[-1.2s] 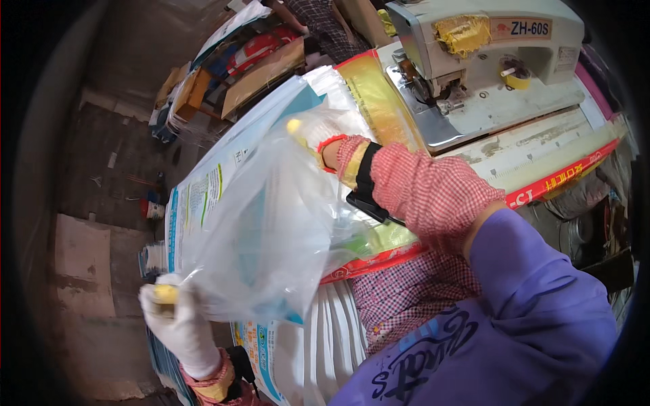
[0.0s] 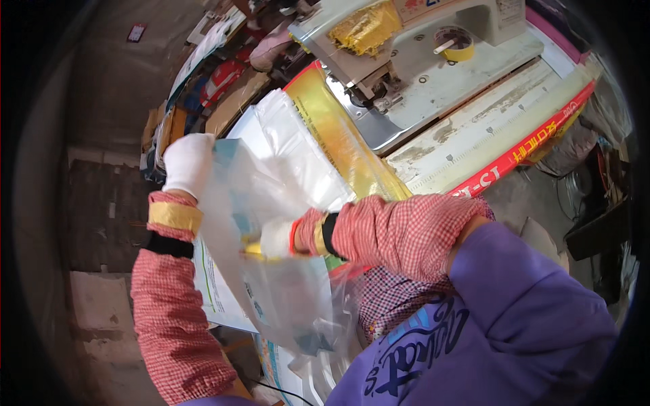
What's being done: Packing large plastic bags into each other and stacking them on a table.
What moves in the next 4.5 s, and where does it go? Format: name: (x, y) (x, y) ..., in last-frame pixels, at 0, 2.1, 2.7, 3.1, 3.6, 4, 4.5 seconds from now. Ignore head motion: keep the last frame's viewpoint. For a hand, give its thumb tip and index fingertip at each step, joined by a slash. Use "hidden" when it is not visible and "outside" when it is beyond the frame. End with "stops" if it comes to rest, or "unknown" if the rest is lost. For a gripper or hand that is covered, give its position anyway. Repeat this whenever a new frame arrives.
white and teal printed bag with clear liner: (259, 269) (346, 223) (328, 217) (299, 174) (291, 150) (272, 164) (324, 166)
left hand: (202, 151)/(203, 147) (330, 104)/(332, 101) (293, 83)/(288, 77) (291, 72)/(281, 74) (392, 241)/(408, 239) (315, 266)/(268, 247) (439, 313)/(425, 297)
right hand: (249, 265)/(254, 253) (473, 229)/(468, 222) (422, 184)/(419, 208) (357, 134)/(363, 130) (355, 130)/(348, 123) (357, 147)/(346, 143) (399, 183)/(397, 166)

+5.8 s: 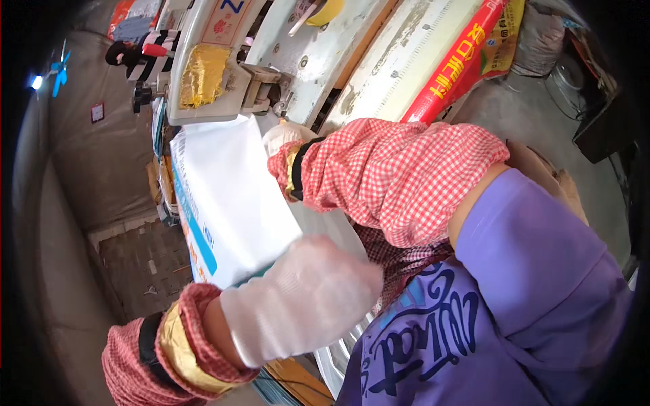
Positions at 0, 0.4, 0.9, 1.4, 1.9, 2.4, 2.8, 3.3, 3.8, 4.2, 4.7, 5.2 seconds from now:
white and teal printed bag with clear liner: (225, 203) (196, 145) (223, 215) (179, 195) (150, 228) (155, 223) (181, 242) (233, 277) (235, 276) (245, 269) (240, 292) (224, 299)
left hand: (364, 304)/(358, 284) (274, 227)/(284, 195) (349, 253)/(339, 253) (240, 130)/(241, 132) (144, 277)/(134, 271) (190, 233)/(188, 231) (211, 295)/(198, 289) (260, 311)/(250, 302) (260, 310)/(252, 302) (254, 321)/(254, 318) (223, 238)/(222, 229) (256, 169)/(266, 160)
right hand: (302, 162)/(296, 155) (307, 164)/(299, 154) (295, 154)/(295, 148) (272, 168)/(271, 148) (222, 197)/(223, 193) (209, 148)/(203, 138) (257, 193)/(251, 187) (195, 215)/(189, 210) (207, 168)/(201, 169) (234, 161)/(222, 139) (273, 200)/(275, 186) (329, 240)/(329, 232)

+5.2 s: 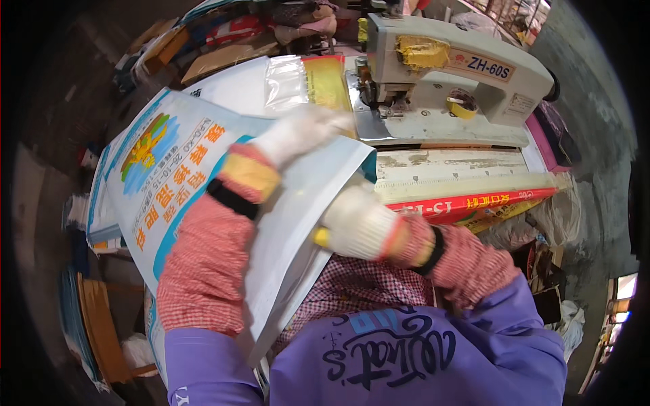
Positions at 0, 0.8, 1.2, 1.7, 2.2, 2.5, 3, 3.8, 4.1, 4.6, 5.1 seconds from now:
white and teal printed bag with clear liner: (208, 173) (195, 298) (215, 240) (141, 256) (160, 322) (186, 324) (185, 315) (167, 322) stops
white and teal printed bag with clear liner: (229, 89) (229, 89) (229, 89) (229, 89) (229, 89) (229, 89) (229, 89) (229, 89) (204, 121) (191, 127) (192, 128)
left hand: (350, 121)/(340, 124) (183, 357)/(175, 348) (239, 342)/(252, 328) (101, 374)/(89, 354) (217, 392)/(228, 392) (276, 378)/(283, 382) (242, 336)/(224, 319) (278, 148)/(272, 144) (264, 148)/(263, 145) (270, 164)/(269, 161) (165, 111)/(165, 118)
right hand: (326, 225)/(326, 220) (390, 242)/(348, 223) (361, 170)/(355, 151) (238, 158)/(234, 150) (208, 271)/(206, 266) (249, 273)/(249, 268) (244, 279)/(242, 273) (294, 208)/(289, 199) (297, 156)/(298, 157) (265, 130)/(286, 136) (285, 119)/(289, 115)

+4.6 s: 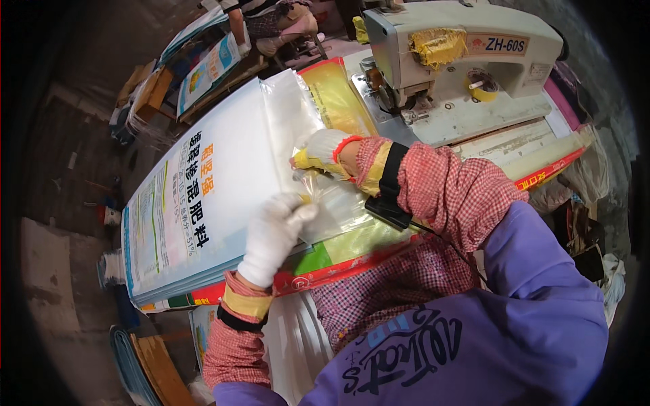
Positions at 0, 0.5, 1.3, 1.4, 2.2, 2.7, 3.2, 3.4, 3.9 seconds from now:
white and teal printed bag with clear liner: (208, 193) (214, 189) (207, 224) (214, 231) (219, 258) (189, 218) (234, 216) (234, 221) (230, 240)
left hand: (304, 206)/(301, 201) (174, 185)/(178, 192) (259, 337)/(254, 324) (314, 372)/(322, 365) (233, 133)/(235, 120) outside outside/(261, 1) outside/(260, 4) (228, 4)/(230, 1)
right hand: (287, 168)/(310, 166) (303, 148)/(307, 141) (253, 117)/(240, 125) (244, 122)/(229, 131) (223, 227)/(227, 212) (300, 322)/(303, 312) (422, 174)/(425, 157) (404, 179)/(403, 149) (364, 219)/(357, 205)

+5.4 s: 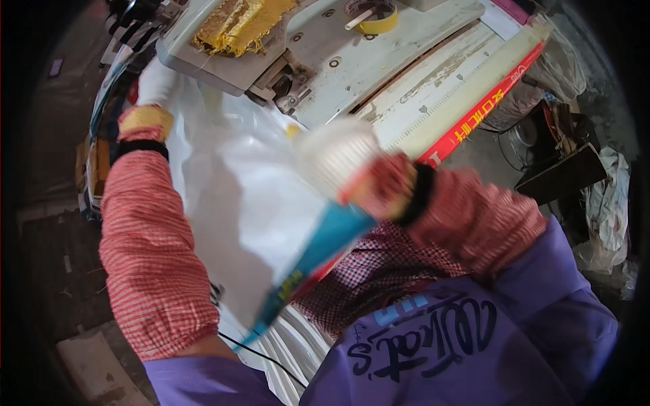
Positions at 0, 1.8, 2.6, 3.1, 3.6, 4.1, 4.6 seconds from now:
white and teal printed bag with clear liner: (254, 218) (225, 222) (206, 222) (208, 221) (253, 207) (203, 231) (159, 201)
left hand: (176, 72)/(174, 67) (393, 332)/(381, 331) (187, 323)/(162, 296) (374, 297)/(350, 295) (435, 303)/(433, 296) (165, 189)/(149, 168) (325, 238)/(319, 231)
right hand: (324, 194)/(314, 193) (307, 197)/(302, 186) (272, 167)/(270, 156) (267, 152)/(266, 143) (134, 332)/(133, 322) (286, 178)/(287, 173) (271, 156)/(269, 153)

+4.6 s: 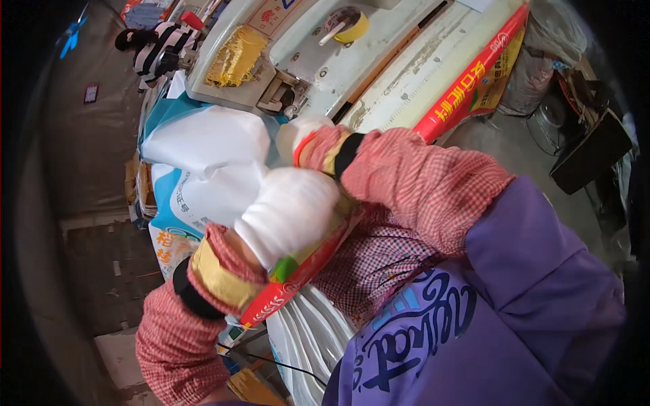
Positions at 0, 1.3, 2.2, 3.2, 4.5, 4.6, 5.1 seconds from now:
white and teal printed bag with clear liner: (203, 183) (190, 193) (193, 211) (264, 295) (243, 295) (249, 307) (263, 298)
left hand: (322, 208)/(318, 203) (214, 240)/(210, 240) (157, 285)/(154, 280) (191, 299)/(191, 295) (275, 343)/(261, 334) (273, 367)/(257, 360) (341, 368)/(327, 363)
right hand: (293, 152)/(293, 150) (259, 129)/(264, 118) (274, 122)/(274, 110) (241, 232)/(230, 208) (296, 278)/(291, 273) (289, 297)/(286, 296) (318, 215)/(298, 190)

